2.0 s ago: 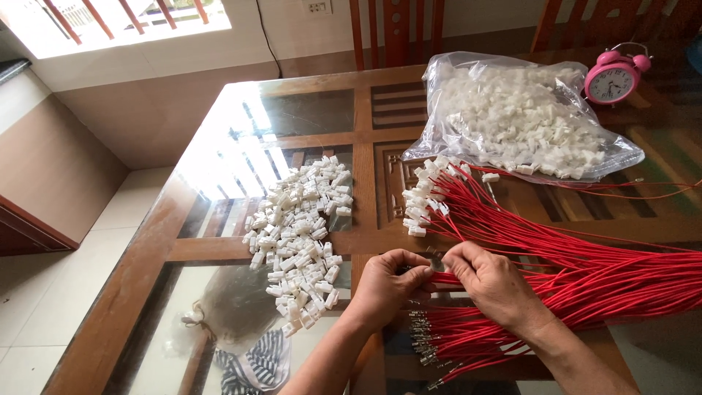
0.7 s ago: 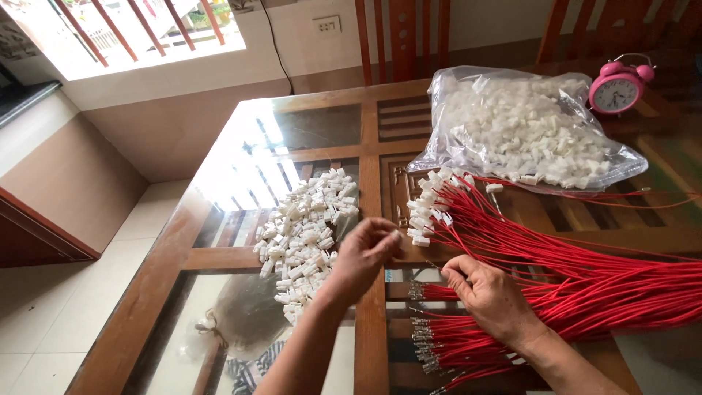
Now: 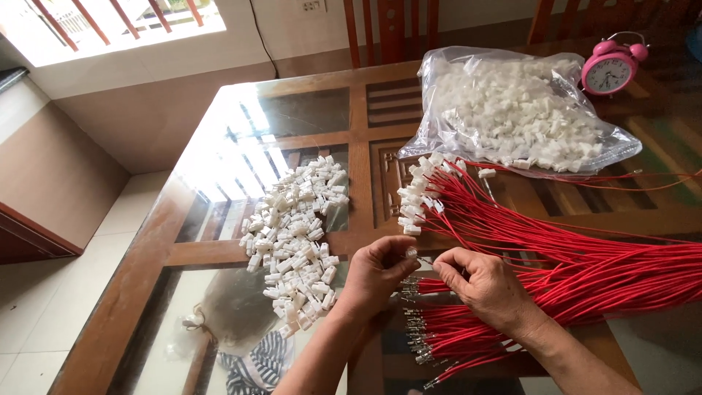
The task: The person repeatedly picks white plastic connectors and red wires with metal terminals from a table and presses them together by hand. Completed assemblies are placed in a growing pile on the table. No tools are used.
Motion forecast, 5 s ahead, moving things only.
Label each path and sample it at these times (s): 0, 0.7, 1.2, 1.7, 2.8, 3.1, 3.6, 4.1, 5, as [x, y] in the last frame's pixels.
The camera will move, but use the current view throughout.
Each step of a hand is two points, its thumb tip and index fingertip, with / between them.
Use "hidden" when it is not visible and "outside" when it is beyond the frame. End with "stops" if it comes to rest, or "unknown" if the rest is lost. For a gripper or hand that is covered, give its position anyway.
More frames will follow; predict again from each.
white plastic connector: [411, 252] [406, 252] [412, 259] [412, 261] [419, 263] [423, 264] [426, 265] [427, 249] hidden
left hand: [418, 263]/[416, 245] [403, 251]/[405, 238] [411, 261]/[418, 248] [408, 258]/[410, 245] [418, 264]/[418, 251] [420, 265]/[421, 252] [424, 267]/[425, 255] [421, 254]/[420, 237] [421, 266]/[424, 259]

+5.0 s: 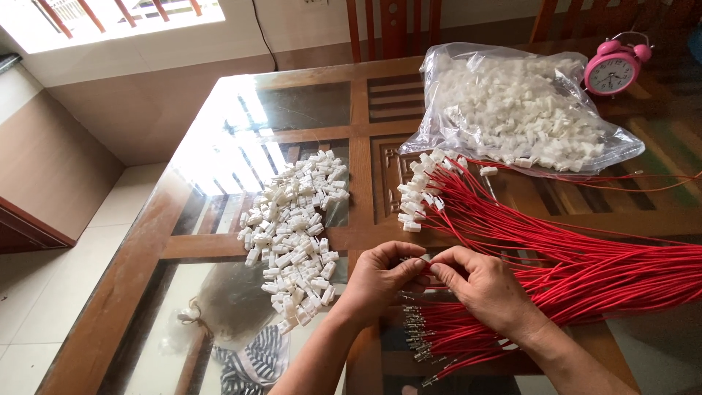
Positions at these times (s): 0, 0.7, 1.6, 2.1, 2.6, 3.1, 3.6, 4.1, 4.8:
white plastic connector: hidden hidden hidden hidden [414, 239] [412, 243] [413, 245] [420, 250] [429, 252]
red wire with metal terminal: [429, 262] [431, 247] [429, 253] [429, 254] [432, 249] [432, 252] [432, 253] [434, 257] [438, 254]
left hand: [422, 262]/[425, 255] [424, 262]/[422, 267] [332, 257]/[329, 257] [402, 235]/[402, 239] [406, 229]/[415, 238] [404, 231]/[410, 241] [404, 232]/[410, 243] [413, 235]/[415, 242] [425, 249]/[421, 245]
right hand: [433, 268]/[430, 269] [444, 255]/[445, 262] [444, 260]/[443, 271] [444, 260]/[443, 268] [443, 259]/[448, 269] [442, 260]/[449, 271] [442, 260]/[447, 273] [442, 262]/[449, 276] [445, 259]/[446, 270]

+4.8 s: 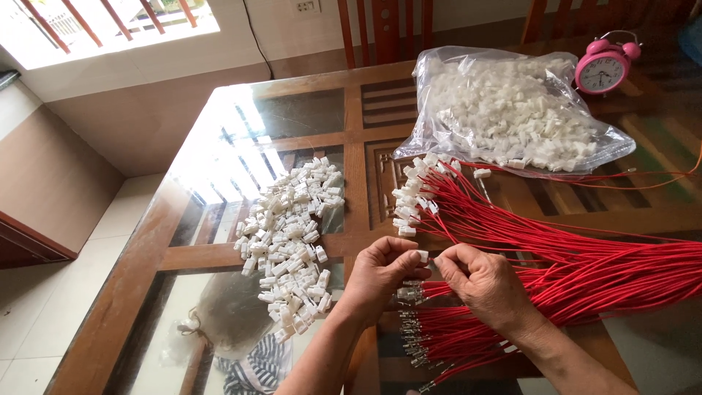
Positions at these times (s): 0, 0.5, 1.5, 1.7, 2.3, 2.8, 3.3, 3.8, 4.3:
white plastic connector: [422, 257] [423, 255] [423, 255] [424, 253] [416, 227] [416, 227] [416, 227] hidden hidden
left hand: [418, 254]/[415, 250] [417, 254]/[415, 247] [418, 255]/[417, 247] [414, 251]/[418, 241] [420, 266]/[425, 267] [418, 262]/[422, 261] [417, 255]/[419, 255] [417, 256]/[415, 260] [320, 208]/[331, 204]
right hand: [439, 263]/[440, 274] [439, 264]/[435, 267] [437, 264]/[439, 271] [437, 263]/[440, 266] [441, 257]/[433, 245] [432, 264]/[427, 274] [437, 259]/[437, 276] stops

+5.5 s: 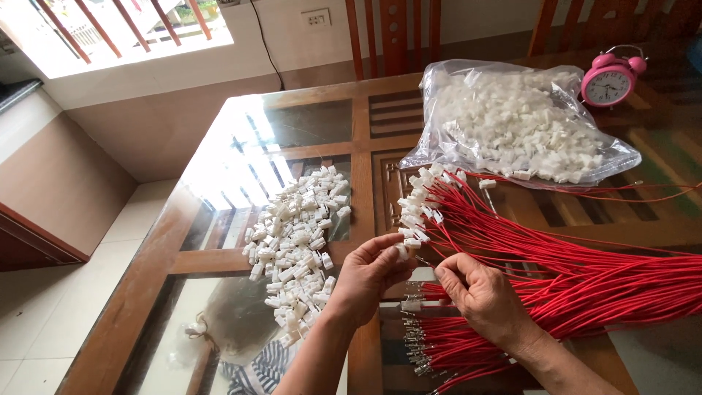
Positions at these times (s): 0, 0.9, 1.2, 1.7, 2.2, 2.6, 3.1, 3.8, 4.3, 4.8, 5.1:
white plastic connector: [401, 252] [410, 261] [414, 268] [418, 269] [426, 269] [431, 250] hidden hidden hidden hidden hidden
red wire with metal terminal: [428, 264] [426, 270] [426, 277] [430, 274] [434, 273] [443, 259] hidden hidden hidden hidden hidden
left hand: [396, 249]/[402, 239] [406, 261]/[407, 248] [410, 264]/[413, 255] [412, 264]/[415, 254] [419, 266]/[421, 257] [413, 252]/[411, 237] [424, 271]/[427, 272] [343, 211]/[346, 219] [345, 211]/[345, 212] [417, 250]/[420, 236] [419, 250]/[419, 239]
right hand: [439, 273]/[441, 281] [437, 281]/[440, 290] [435, 284]/[438, 296] [439, 281]/[442, 290] [438, 280]/[440, 290] [445, 266]/[444, 267] [450, 260]/[451, 239] [439, 272]/[438, 275] [440, 269]/[444, 274] [445, 271]/[450, 278] [448, 264]/[448, 272]

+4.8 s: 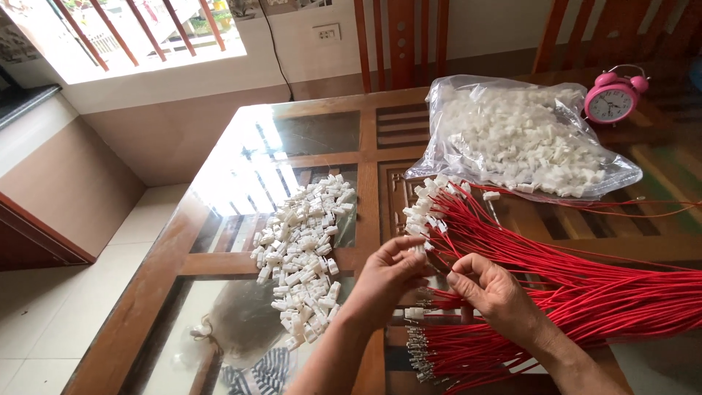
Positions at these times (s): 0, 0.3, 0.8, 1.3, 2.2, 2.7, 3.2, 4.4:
white plastic connector: [420, 251] [424, 256] [420, 257] [422, 259] [431, 264] [433, 266] [436, 271] hidden
left hand: [421, 256]/[425, 243] [424, 257]/[424, 247] [414, 255]/[411, 247] [412, 255]/[415, 247] [424, 262]/[425, 255] [425, 265]/[424, 257] [431, 269]/[428, 262] [428, 270]/[432, 267]

